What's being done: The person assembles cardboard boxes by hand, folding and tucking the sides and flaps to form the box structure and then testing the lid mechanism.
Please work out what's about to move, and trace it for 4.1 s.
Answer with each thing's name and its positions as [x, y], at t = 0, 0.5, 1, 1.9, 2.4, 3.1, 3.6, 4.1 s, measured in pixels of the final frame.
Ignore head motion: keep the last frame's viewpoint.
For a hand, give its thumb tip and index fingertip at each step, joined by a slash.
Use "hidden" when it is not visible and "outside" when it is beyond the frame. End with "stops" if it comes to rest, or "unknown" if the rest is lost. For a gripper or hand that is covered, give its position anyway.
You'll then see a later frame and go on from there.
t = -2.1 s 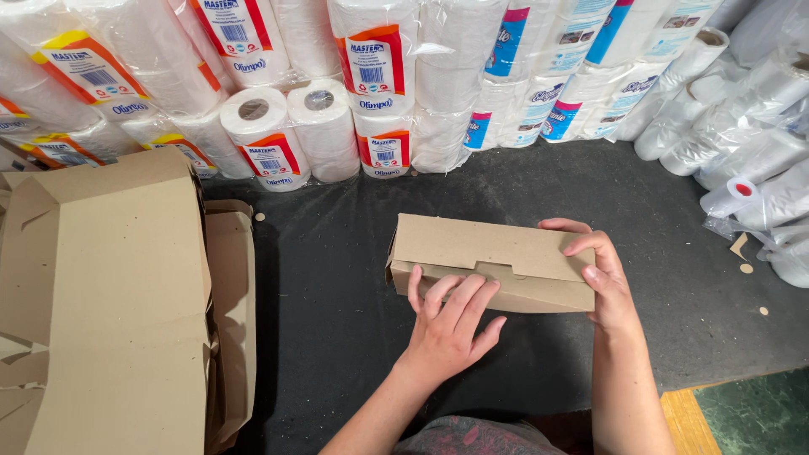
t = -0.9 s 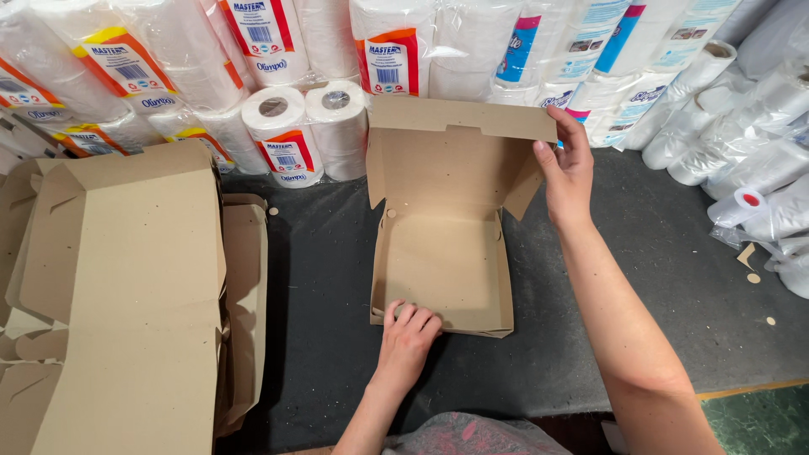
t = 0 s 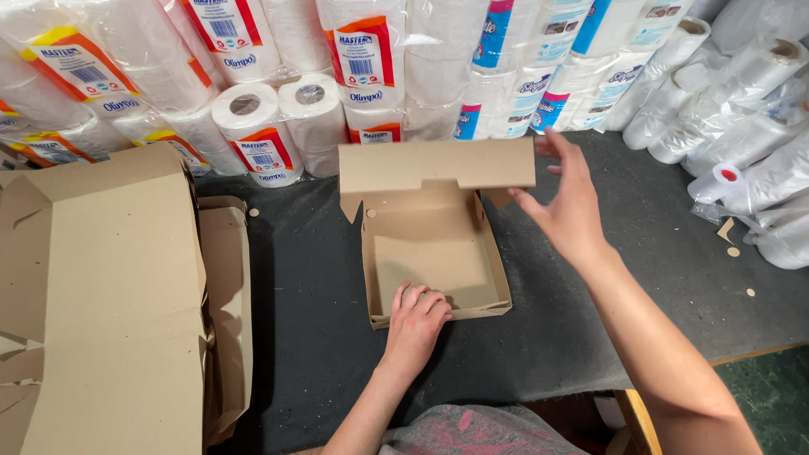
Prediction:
brown cardboard box with hinged lid: [432, 221] [436, 245] [430, 232] [429, 239] [427, 238] [425, 241] [422, 242] [419, 238]
left hand: [447, 313]/[443, 314] [446, 305]/[439, 305] [442, 260]/[438, 263] [443, 266]/[440, 273] [444, 267]/[439, 274] [465, 270]/[457, 281] [463, 272]/[455, 285] [455, 259]/[452, 269]
right hand: [510, 197]/[546, 135] [519, 246]/[557, 201] [496, 257]/[497, 252] [496, 264]/[500, 259] [487, 266]/[503, 269] [480, 278]/[500, 278] [475, 279]/[496, 280] [498, 279]/[499, 264]

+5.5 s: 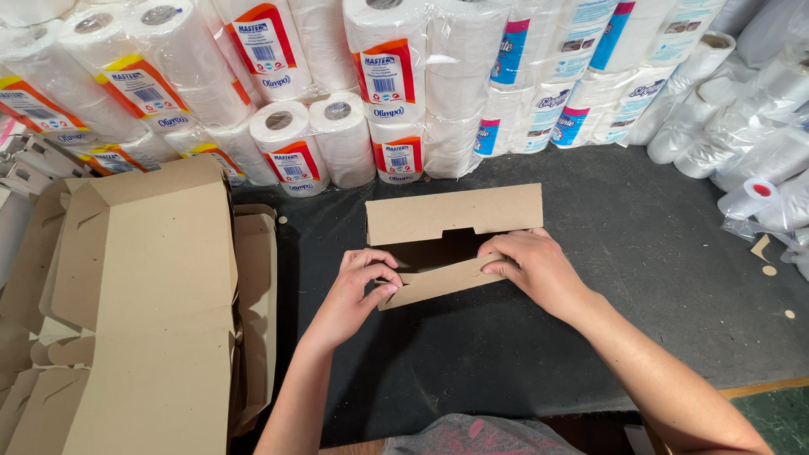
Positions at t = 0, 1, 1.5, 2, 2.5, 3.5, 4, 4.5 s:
brown cardboard box with hinged lid: [454, 243] [441, 255] [487, 238] [492, 241] [443, 206] [452, 216] stops
left hand: [396, 286]/[397, 291] [417, 308]/[417, 310] [332, 267]/[346, 259] [450, 344]/[458, 314] [401, 287]/[407, 276] [421, 279]/[423, 274] stops
right hand: [482, 268]/[481, 262] [516, 246]/[505, 184] [646, 171]/[639, 153] [668, 199]/[657, 182] [603, 193]/[589, 182] [440, 291]/[436, 292] stops

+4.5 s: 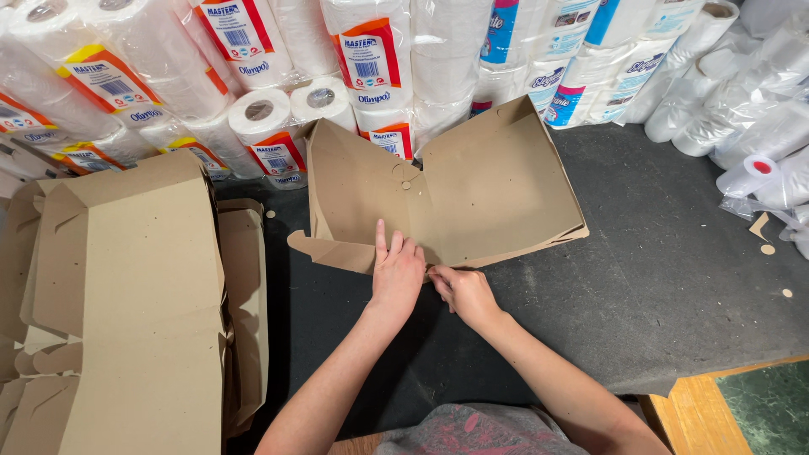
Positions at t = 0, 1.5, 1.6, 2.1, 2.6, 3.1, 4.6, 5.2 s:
brown cardboard box with hinged lid: [440, 198] [450, 234] [446, 225] [410, 220] [447, 211] [449, 206] [406, 213] [406, 223]
left hand: [413, 263]/[412, 260] [399, 186]/[375, 144] [389, 190]/[352, 148] [391, 270]/[354, 237] [387, 295]/[398, 289] [396, 295]/[405, 281] [397, 276]/[396, 283] [407, 287]/[401, 288]
right hand: [437, 279]/[432, 279] [545, 182]/[557, 144] [525, 191]/[579, 132] [416, 314]/[410, 285] [439, 283]/[442, 290] [441, 274]/[448, 287] [445, 276]/[451, 285] [469, 267]/[474, 278]

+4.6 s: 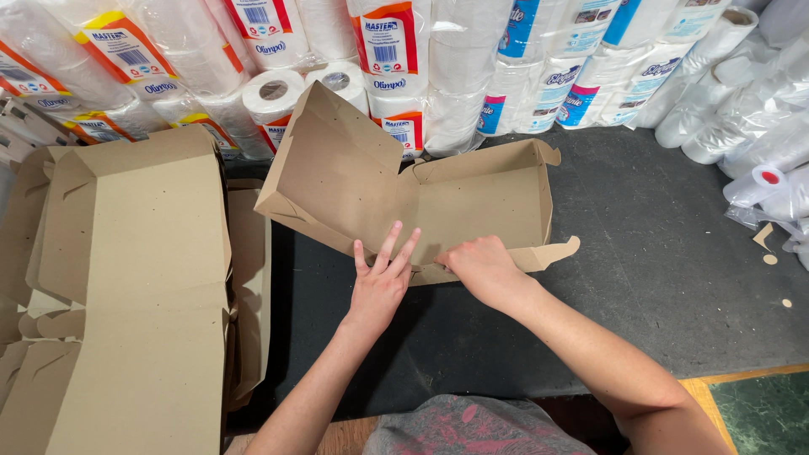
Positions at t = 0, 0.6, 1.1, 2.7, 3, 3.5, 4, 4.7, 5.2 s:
brown cardboard box with hinged lid: [417, 202] [417, 212] [517, 220] [525, 218] [522, 206] hidden hidden [448, 229] [436, 230]
left hand: [404, 264]/[402, 271] [413, 276]/[407, 276] [406, 282]/[403, 286] [383, 274]/[380, 237] [377, 264]/[393, 216] [434, 272]/[433, 271] [445, 212]/[445, 191] [430, 222]/[425, 198] [504, 280]/[502, 287]
right hand: [452, 268]/[458, 276] [476, 260]/[480, 271] [603, 259]/[596, 253] [468, 208]/[462, 170] [492, 130]/[495, 102] unknown

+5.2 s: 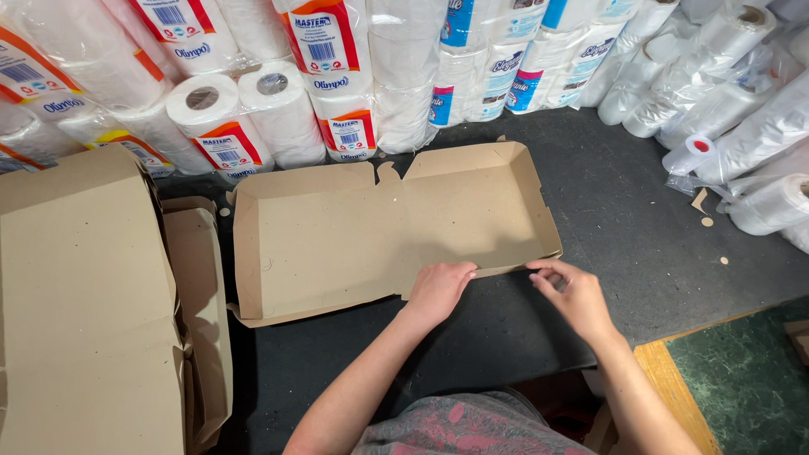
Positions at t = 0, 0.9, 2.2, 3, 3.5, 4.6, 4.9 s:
brown cardboard box with hinged lid: [398, 231] [395, 233] [392, 237] [393, 236] [401, 234] [365, 300] [248, 354]
left hand: [471, 275]/[470, 282] [466, 272]/[465, 287] [532, 267]/[522, 269] [530, 266]/[523, 270] [513, 290]/[511, 272] outside/[93, 409] outside
right hand: [532, 281]/[527, 268] [546, 266]/[547, 266] [545, 267]/[546, 267] [555, 265]/[555, 265] [572, 262]/[581, 254] [572, 240]/[564, 228] [480, 208]/[470, 193]

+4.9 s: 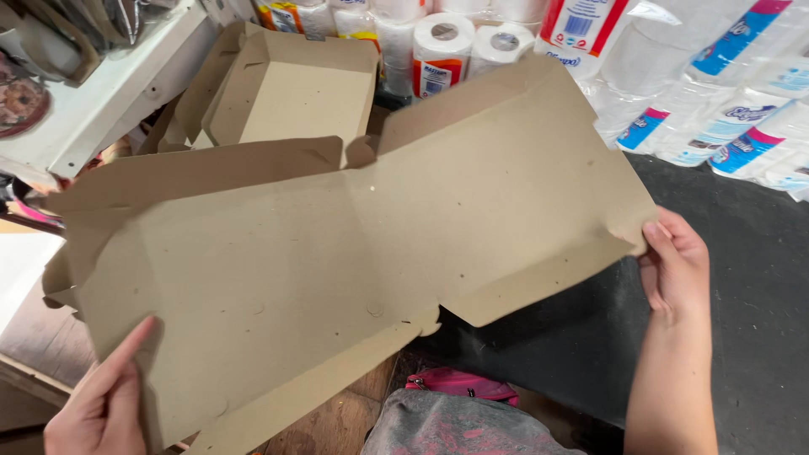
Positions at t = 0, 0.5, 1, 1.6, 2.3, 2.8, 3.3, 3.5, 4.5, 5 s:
brown cardboard box with hinged lid: [367, 246] [205, 196] [211, 183] stops
brown cardboard box with hinged lid: hidden hidden hidden outside outside outside outside outside [543, 219] [548, 201]
left hand: [125, 372]/[149, 325] [153, 366]/[134, 342] [185, 343]/[150, 317] [568, 338]/[577, 327] [548, 324]/[555, 315] [517, 311]/[523, 299] [513, 319]/[518, 298] [538, 339]/[541, 294] [474, 226]/[459, 161] [551, 248]/[567, 209]
right hand: [648, 227]/[644, 210] [490, 196]/[480, 172] [570, 277]/[563, 260] [746, 395]/[750, 383] outside unknown

